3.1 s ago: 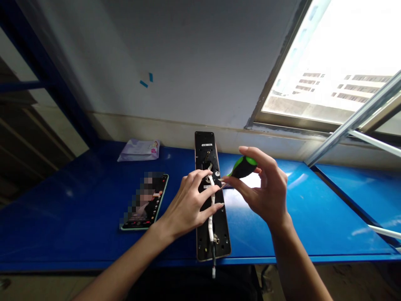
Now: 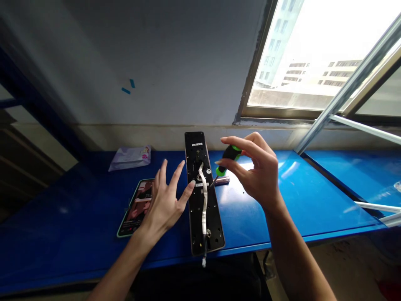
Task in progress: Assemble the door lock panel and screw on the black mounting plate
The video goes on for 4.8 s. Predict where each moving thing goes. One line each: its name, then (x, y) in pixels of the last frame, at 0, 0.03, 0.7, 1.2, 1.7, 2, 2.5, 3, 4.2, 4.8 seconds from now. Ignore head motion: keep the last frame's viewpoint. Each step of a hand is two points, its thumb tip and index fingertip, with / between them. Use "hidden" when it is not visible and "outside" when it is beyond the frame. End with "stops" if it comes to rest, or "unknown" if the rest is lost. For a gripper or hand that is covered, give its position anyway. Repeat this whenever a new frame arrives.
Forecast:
green and black screwdriver: (225, 163) (224, 163) (267, 165) (271, 170) (292, 171) (289, 172) (254, 162) (223, 186) (227, 183) (201, 185)
small black screw: (243, 192) (243, 192) (243, 192) (247, 191) (236, 195) (227, 196) (215, 192) hidden hidden hidden
left hand: (192, 186)/(184, 162) (193, 183)/(185, 160) (235, 177)/(241, 179) (237, 189)/(242, 191) (241, 196)/(235, 199) (234, 199)/(233, 200) (218, 193)/(215, 194) (215, 217)/(212, 202) (210, 207)/(211, 200) (197, 207)/(198, 203)
right hand: (224, 156)/(220, 136) (224, 156)/(221, 136) (265, 153)/(266, 142) (271, 160)/(273, 152) (298, 155)/(319, 140) (303, 152)/(332, 136) (253, 164)/(275, 124) (224, 193)/(222, 162) (226, 190)/(231, 158) (203, 192)/(196, 156)

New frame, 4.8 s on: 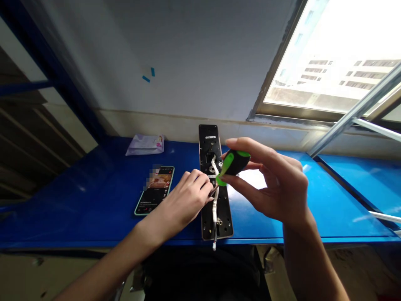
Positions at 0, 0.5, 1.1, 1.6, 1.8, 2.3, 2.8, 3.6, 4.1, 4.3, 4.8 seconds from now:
green and black screwdriver: (227, 171) (213, 182) (210, 191) (210, 183) (216, 187) (213, 184) (216, 181) (216, 186) (217, 187) (216, 183) (217, 181)
left hand: (209, 196)/(210, 192) (204, 206)/(205, 196) stops
right hand: (225, 180)/(228, 142) (211, 190)/(207, 166) (204, 198)/(202, 174) (222, 182)/(207, 157) (217, 183)/(215, 162) (226, 176)/(214, 154) (233, 172)/(218, 150) (219, 182)/(216, 161) (218, 186)/(217, 164) (230, 176)/(217, 154) (233, 174)/(220, 149)

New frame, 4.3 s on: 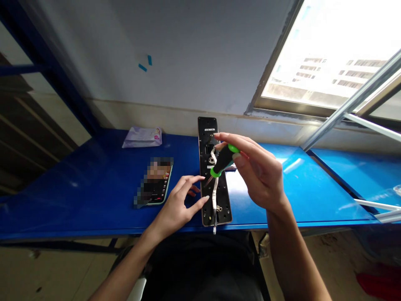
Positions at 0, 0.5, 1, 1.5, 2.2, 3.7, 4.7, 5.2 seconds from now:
green and black screwdriver: (220, 166) (221, 165) (222, 166) (223, 160) (220, 156) (217, 157) (209, 168) (206, 178)
right hand: (232, 160)/(221, 137) (235, 158)/(224, 132) (235, 160)/(226, 138) (238, 149)/(229, 131) (227, 148)/(226, 127) (230, 148)/(223, 129) (214, 175)/(201, 152) (212, 187)/(200, 168)

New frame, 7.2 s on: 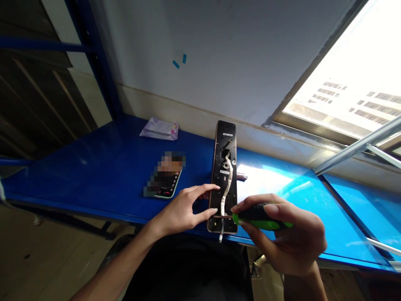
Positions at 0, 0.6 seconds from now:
right hand: (246, 223)/(265, 209) (245, 230)/(262, 222)

